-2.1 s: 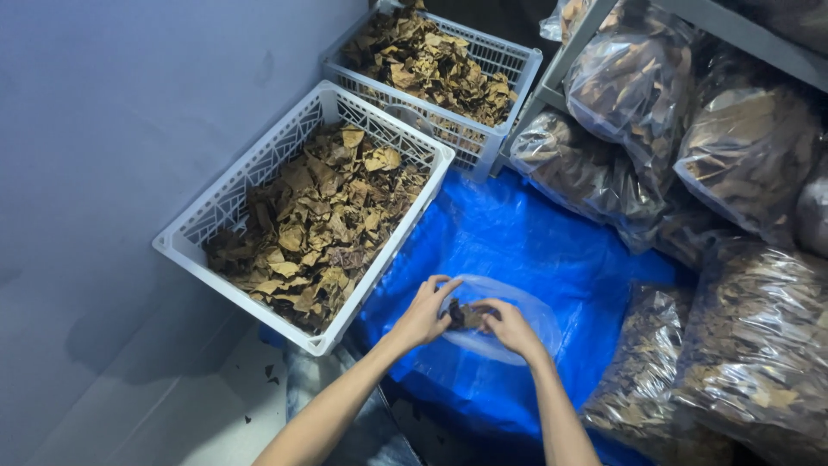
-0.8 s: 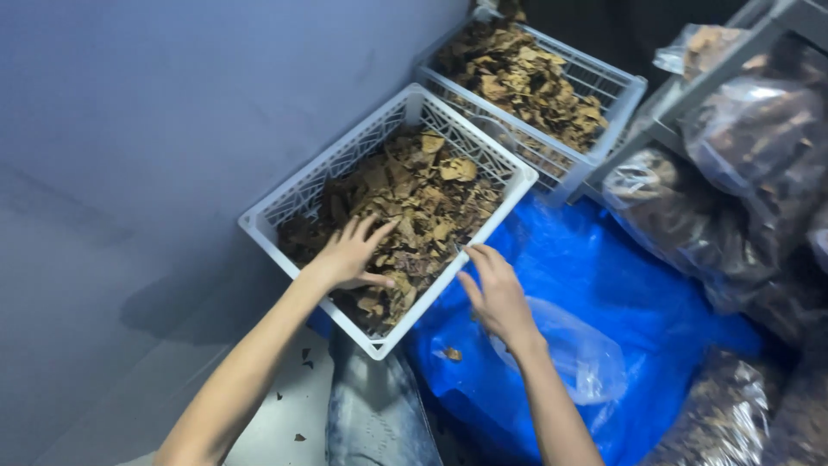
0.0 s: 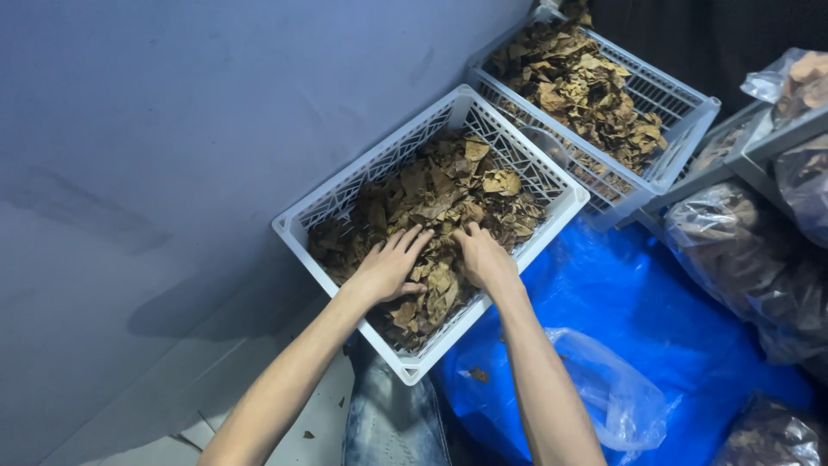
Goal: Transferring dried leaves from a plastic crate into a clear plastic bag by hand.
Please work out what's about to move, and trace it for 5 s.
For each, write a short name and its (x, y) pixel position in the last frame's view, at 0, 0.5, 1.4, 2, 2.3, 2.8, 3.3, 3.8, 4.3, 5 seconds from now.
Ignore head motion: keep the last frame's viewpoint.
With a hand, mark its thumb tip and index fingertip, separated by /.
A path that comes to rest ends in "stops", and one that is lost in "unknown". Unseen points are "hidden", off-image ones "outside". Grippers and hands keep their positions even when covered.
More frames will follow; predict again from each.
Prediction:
small clear plastic bag: (600, 388) (600, 388) (600, 388) (600, 388) (600, 388) (600, 388) (600, 388) (600, 388) (600, 388) (578, 383)
handful of dried brown leaves: hidden (490, 239) (586, 339) (596, 398) (598, 400) (610, 438) outside (611, 442) (602, 427) (579, 380)
left hand: (423, 292)/(429, 234) (411, 270)/(427, 234) (574, 302)/(594, 297) (606, 381)/(631, 383) (614, 399)/(633, 386) (612, 420)/(618, 394) (617, 425)/(667, 438) (610, 419)/(630, 430) (606, 402)/(613, 431) (607, 393)/(590, 370)
right hand: (460, 266)/(454, 240) (496, 242)/(484, 205) (611, 358)/(611, 330) (616, 405)/(604, 380) (614, 412)/(602, 386) (644, 437)/(631, 416) outside outside/(650, 438) (667, 462)/(647, 405) (635, 432)/(631, 420)

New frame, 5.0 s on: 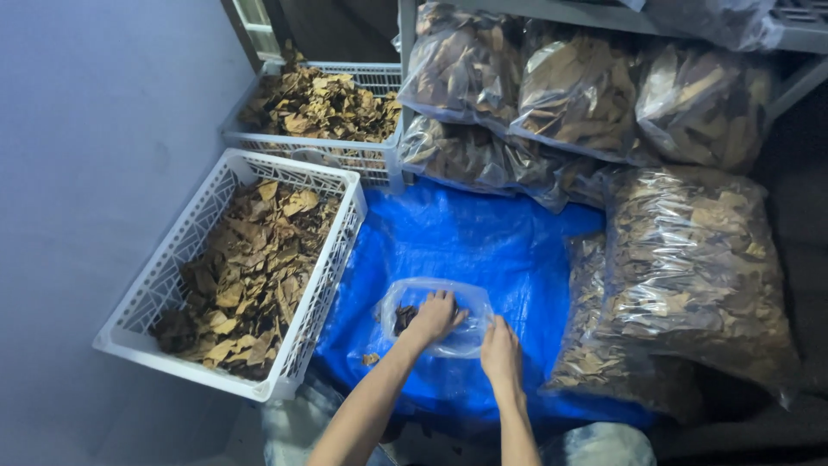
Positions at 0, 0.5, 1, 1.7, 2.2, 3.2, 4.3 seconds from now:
handful of dried brown leaves: (452, 315) (444, 330) (448, 332) (418, 323) stops
left hand: (465, 310)/(450, 301) (427, 333)/(455, 317) (446, 342)/(462, 315) (386, 341)/(396, 303) (385, 346)/(382, 310) (266, 322)/(248, 281) (262, 311)/(226, 269)
right hand: (491, 325)/(487, 318) (495, 325)/(493, 320) (495, 323)/(492, 320) (498, 328)/(501, 313) (472, 324)/(502, 301) (297, 305)/(275, 278) (278, 213)/(270, 202)

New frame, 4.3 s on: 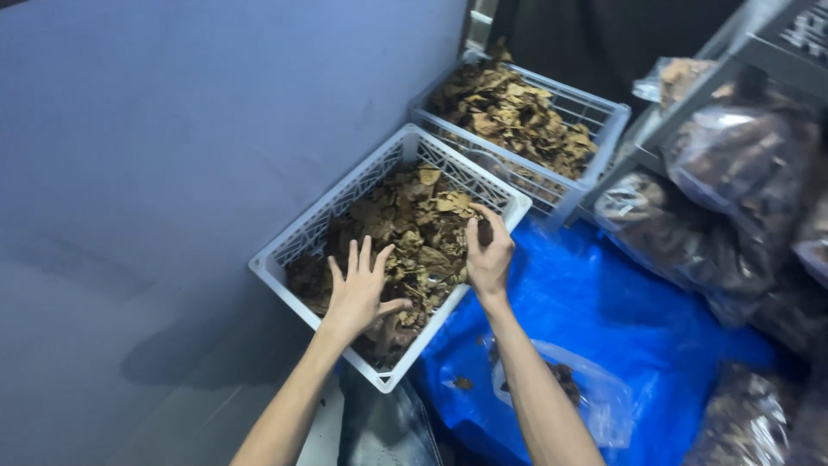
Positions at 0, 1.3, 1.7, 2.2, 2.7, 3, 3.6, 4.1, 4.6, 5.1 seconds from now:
handful of dried brown leaves: (483, 233) (596, 403) (593, 406) (589, 411) (585, 415) (582, 413) (577, 405) (570, 408) (585, 425) hidden
left hand: (410, 305)/(393, 250) (595, 389)/(615, 395) (591, 394)/(615, 407) (575, 379)/(589, 389) (592, 405)/(611, 405) (583, 398)/(599, 405) (566, 372)/(576, 391) (592, 416)/(583, 397) (590, 439)/(606, 424) (585, 441)/(604, 443)
right hand: (474, 223)/(469, 207) (622, 414)/(616, 386) (619, 418)/(598, 378) (610, 435)/(603, 393) (610, 416)/(587, 402) (605, 417)/(585, 399) (640, 418)/(663, 413) (621, 424)/(613, 408) (627, 428)/(618, 415) (637, 432)/(625, 420)

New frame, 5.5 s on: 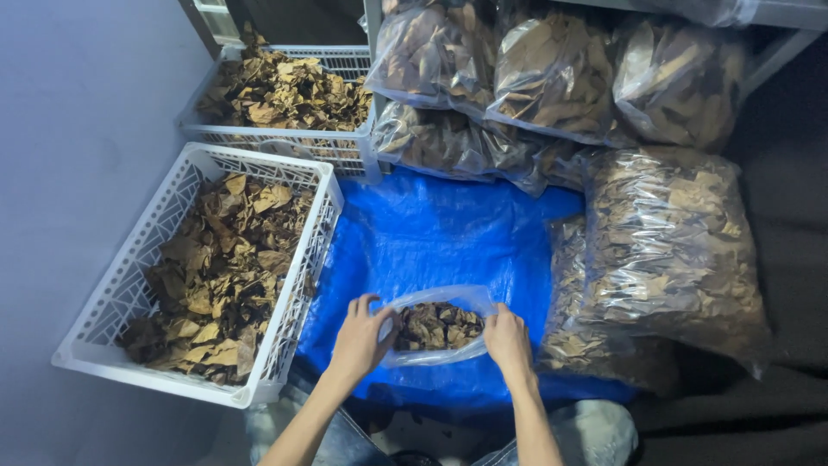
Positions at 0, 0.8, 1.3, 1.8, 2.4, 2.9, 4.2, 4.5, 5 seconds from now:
handful of dried brown leaves: hidden hidden hidden hidden hidden (243, 297) (381, 253) (430, 305) (411, 324)
left hand: (396, 333)/(397, 319) (389, 346)/(388, 309) (387, 337)/(389, 305) (338, 317)/(333, 299) (233, 326)/(212, 278) (235, 328)/(205, 282) (307, 299)/(312, 273) (389, 336)/(375, 316) (382, 331)/(382, 309)
right hand: (497, 316)/(496, 305) (413, 355)/(399, 332) (405, 355)/(397, 341) (463, 304)/(457, 295) (263, 275)/(261, 253) (274, 298)/(241, 291) (384, 257)/(357, 234) (427, 305)/(411, 297) (401, 333)/(395, 312)

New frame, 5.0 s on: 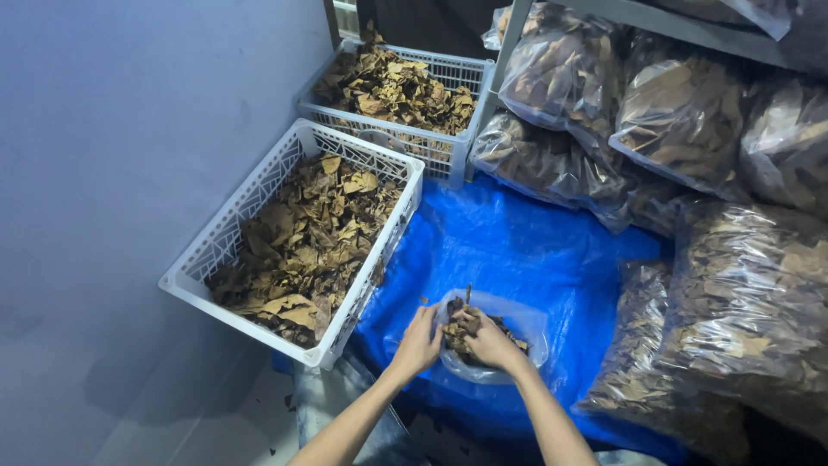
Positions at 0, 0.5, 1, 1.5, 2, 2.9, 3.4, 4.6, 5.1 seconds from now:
small clear plastic bag: (492, 337) (488, 333) (484, 335) (486, 334) (484, 333) (481, 336) stops
handful of dried brown leaves: (467, 328) (471, 324) (465, 328) (469, 332) (488, 329) (466, 331) (468, 327) (474, 326) (478, 332)
left hand: (441, 328)/(442, 307) (435, 329)/(442, 309) (448, 335)/(443, 324) (449, 332)/(448, 318) (442, 337)/(448, 320) (440, 329)/(441, 306) (440, 336)/(444, 306) (509, 356)/(509, 333) (507, 350)/(507, 325)
right hand: (457, 334)/(453, 313) (458, 347)/(455, 337) (468, 341)/(452, 314) (457, 333)/(451, 303) (448, 352)/(439, 329) (466, 356)/(453, 320) (454, 339)/(443, 311) (524, 345)/(525, 312) (528, 333)/(526, 308)

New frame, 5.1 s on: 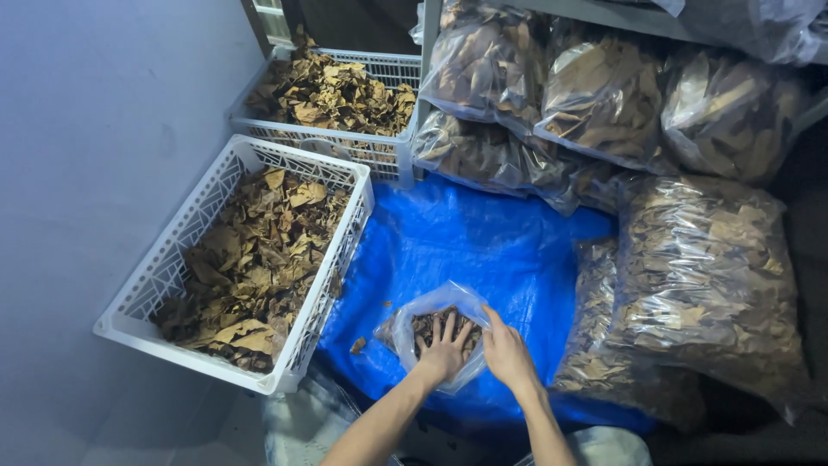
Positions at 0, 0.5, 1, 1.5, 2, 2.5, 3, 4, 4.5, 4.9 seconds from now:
small clear plastic bag: (440, 335) (446, 341) (450, 338) (465, 346) (461, 345) (457, 346) (458, 348) (458, 337) (466, 336) (453, 337)
handful of dried brown leaves: (442, 333) (446, 341) (450, 338) (443, 345) (433, 340) (430, 339) (435, 337) (455, 334) (465, 335) (443, 333)
left hand: (471, 347)/(471, 321) (419, 338)/(412, 320) (377, 347)/(396, 318) (425, 365)/(413, 329) (417, 366)/(412, 332) (419, 361)/(411, 325) (414, 358)/(413, 323) (407, 351)/(413, 315) (422, 347)/(424, 309) (357, 318)/(362, 291)
right hand: (485, 329)/(483, 303) (487, 337)/(489, 309) (510, 354)/(508, 322) (447, 362)/(440, 348) (419, 366)/(421, 341) (430, 351)/(427, 331) (441, 354)/(422, 360) (501, 345)/(495, 330) (499, 353)/(497, 324) (457, 326)/(460, 326)

